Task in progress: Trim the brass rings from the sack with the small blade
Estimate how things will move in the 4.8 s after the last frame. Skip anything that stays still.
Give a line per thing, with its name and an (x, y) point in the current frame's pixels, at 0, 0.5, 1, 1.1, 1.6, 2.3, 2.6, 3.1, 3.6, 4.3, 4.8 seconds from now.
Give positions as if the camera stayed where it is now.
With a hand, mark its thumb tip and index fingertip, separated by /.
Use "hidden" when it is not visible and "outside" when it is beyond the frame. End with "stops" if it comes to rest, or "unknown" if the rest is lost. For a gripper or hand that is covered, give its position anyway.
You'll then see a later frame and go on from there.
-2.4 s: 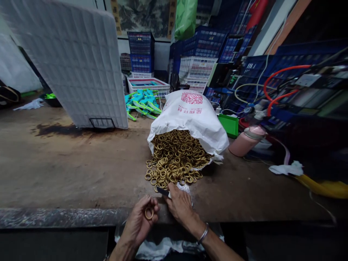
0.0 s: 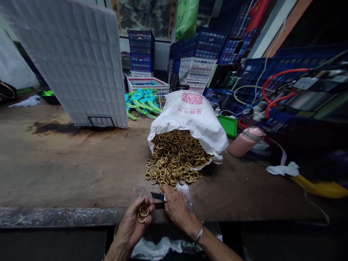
small dark blade with white-wrapped handle: (160, 197) (183, 196) (177, 197) (179, 193) (183, 191) (172, 202) (174, 196) (172, 184) (187, 187) (181, 192) (182, 198)
handful of brass rings: (143, 213) hidden hidden hidden hidden hidden hidden (155, 221) hidden hidden hidden
brass ring: hidden (170, 195) (168, 196) (170, 196) (171, 197) (167, 198) (168, 201) (161, 206) hidden hidden hidden
brass ring: hidden hidden hidden hidden hidden hidden hidden hidden (180, 184) (175, 196) (176, 197)
left hand: (146, 197)/(147, 201) (168, 206)/(170, 196) (170, 200)/(171, 203) (171, 198)/(171, 203) (171, 196)/(171, 206) (170, 196)/(168, 203) (170, 201)/(167, 210) (162, 201)/(163, 204) (167, 193)/(166, 198) (176, 196)/(174, 202) (177, 195)/(172, 196)
right hand: (170, 200)/(162, 193) (172, 191)/(175, 195) (169, 193)/(171, 197) (170, 192)/(172, 200) (173, 190)/(175, 203) (178, 207)/(171, 203) (183, 203)/(176, 197) (177, 188)/(173, 182) (181, 184)/(180, 188) (175, 195)/(179, 203) (178, 199)/(176, 198)

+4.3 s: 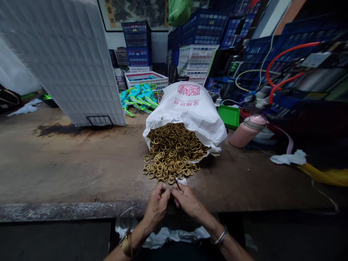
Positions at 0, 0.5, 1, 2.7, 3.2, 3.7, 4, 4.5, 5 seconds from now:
small dark blade with white-wrapped handle: (177, 185) (178, 191) (184, 191) (182, 177) (188, 179) (181, 183) (182, 183) (173, 193) (171, 183)
handful of brass rings: hidden hidden hidden (160, 198) hidden hidden hidden hidden (153, 212)
brass ring: hidden hidden hidden hidden (172, 180) (170, 186) (170, 191) (166, 191) (160, 197)
left hand: (171, 189)/(169, 195) (172, 188)/(167, 189) (176, 196)/(172, 205) (166, 184)/(164, 187) (167, 181)/(167, 179) (172, 189)/(174, 194) (170, 189)/(169, 197) (168, 189)/(166, 198) (159, 192)/(161, 196)
right hand: (171, 188)/(175, 196) (173, 192)/(172, 191) (175, 190)/(175, 196) (179, 177)/(177, 179) (175, 179)/(177, 185) (171, 182)/(174, 190) (174, 183)/(174, 191) (182, 200)/(172, 192) (173, 185)/(172, 182)

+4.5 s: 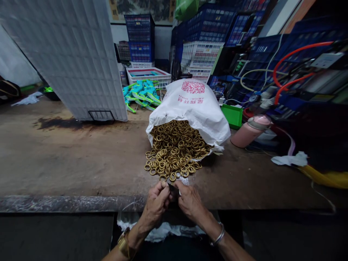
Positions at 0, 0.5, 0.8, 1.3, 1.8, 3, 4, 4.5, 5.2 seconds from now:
small dark blade with white-wrapped handle: (175, 189) (173, 180) (174, 178) (191, 174) (188, 178) (177, 191) (182, 181) (181, 184) (175, 190)
brass ring: (169, 188) (163, 193) hidden hidden hidden hidden hidden hidden hidden
brass ring: hidden hidden hidden (179, 176) (174, 182) (169, 183) (172, 188) (171, 191) (168, 193)
left hand: (171, 186)/(169, 194) (162, 188)/(164, 192) (159, 185)/(162, 189) (170, 179)/(169, 178) (172, 178)/(172, 184) (168, 180)/(167, 186) (174, 187)/(176, 193) (171, 186)/(170, 190) (169, 185)/(166, 190)
right hand: (184, 196)/(173, 188) (175, 182)/(173, 178) (179, 182)/(175, 178) (183, 171)/(184, 178) (177, 175)/(180, 182) (174, 191)/(169, 181) (174, 179)/(176, 186) (173, 180)/(175, 186) (182, 198)/(173, 190)

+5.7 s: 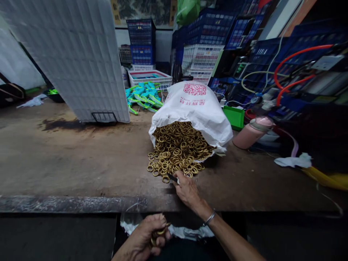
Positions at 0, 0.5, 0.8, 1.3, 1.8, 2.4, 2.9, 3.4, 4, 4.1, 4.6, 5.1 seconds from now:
small dark blade with white-wrapped handle: (175, 179) (168, 178) (177, 182) (175, 193) (179, 189) (172, 193) (176, 188) (181, 176) (179, 185) (179, 186) (180, 182) (182, 181)
brass ring: hidden hidden (173, 183) (168, 195) (170, 193) (168, 192) (170, 197) (168, 197) (166, 203) hidden hidden hidden
left hand: (167, 218)/(165, 223) (158, 213)/(156, 217) (160, 213)/(156, 218) (166, 197)/(163, 193) (170, 192)/(170, 201) (168, 189)/(167, 195) (172, 197)/(170, 204) (167, 193)/(169, 192) (171, 189)/(170, 189) (171, 188)/(169, 186) (174, 190)/(173, 197) (169, 187)/(169, 196)
right hand: (177, 181)/(173, 179) (173, 181)/(168, 179) (176, 183)/(173, 181) (172, 196)/(169, 195) (172, 188)/(174, 196) (180, 201)/(171, 195) (185, 195)/(178, 187) (182, 179)/(182, 174) (179, 188)/(180, 184) (177, 188)/(178, 188) (173, 184)/(174, 190) (173, 180)/(174, 188)

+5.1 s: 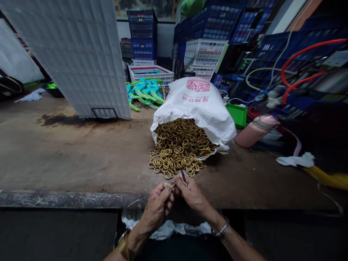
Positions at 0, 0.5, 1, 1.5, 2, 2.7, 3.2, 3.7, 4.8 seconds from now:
small dark blade with white-wrapped handle: (184, 178) (173, 190) (170, 175) (177, 175) (190, 183) (183, 180) (176, 189) (180, 180) (176, 176)
brass ring: (172, 186) (169, 186) (165, 196) (160, 198) hidden hidden hidden hidden hidden
brass ring: hidden hidden hidden hidden (177, 191) (174, 189) (171, 187) (174, 195) hidden
left hand: (171, 184)/(171, 193) (171, 185)/(168, 194) (164, 189)/(166, 196) (163, 185)/(163, 190) (174, 193)/(182, 191) (176, 188)/(175, 196) (172, 187)/(169, 193) (173, 194)/(171, 200) (171, 178)/(169, 177)
right hand: (175, 178)/(176, 186) (182, 196)/(173, 189) (170, 177)/(171, 175) (176, 176)/(175, 179) (179, 190)/(178, 187) (174, 182)/(176, 191) (181, 194)/(173, 190) (188, 186)/(181, 180) (180, 180)/(175, 177)

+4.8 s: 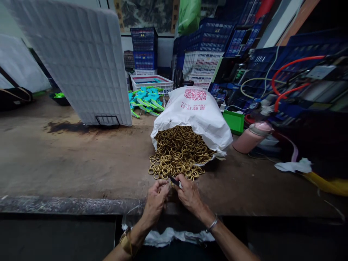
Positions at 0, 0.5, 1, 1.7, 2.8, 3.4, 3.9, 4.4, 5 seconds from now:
small dark blade with white-wrapped handle: (176, 182) (182, 179) (182, 181) (182, 175) (182, 176) (181, 181) (182, 179) (181, 178) (173, 189)
left hand: (170, 184)/(168, 183) (171, 179)/(170, 183) (170, 180)/(171, 181) (173, 179)/(171, 188) (169, 179)/(169, 186) (169, 180)/(167, 183) (170, 183)/(170, 185) (169, 184)/(167, 190) (169, 184)/(166, 191)
right hand: (179, 186)/(175, 183) (175, 177)/(174, 183) (174, 178)/(177, 185) (176, 173)/(178, 182) (175, 175)/(175, 185) (173, 177)/(175, 184) (171, 177)/(174, 183) (171, 180)/(172, 185) (180, 196)/(171, 191)

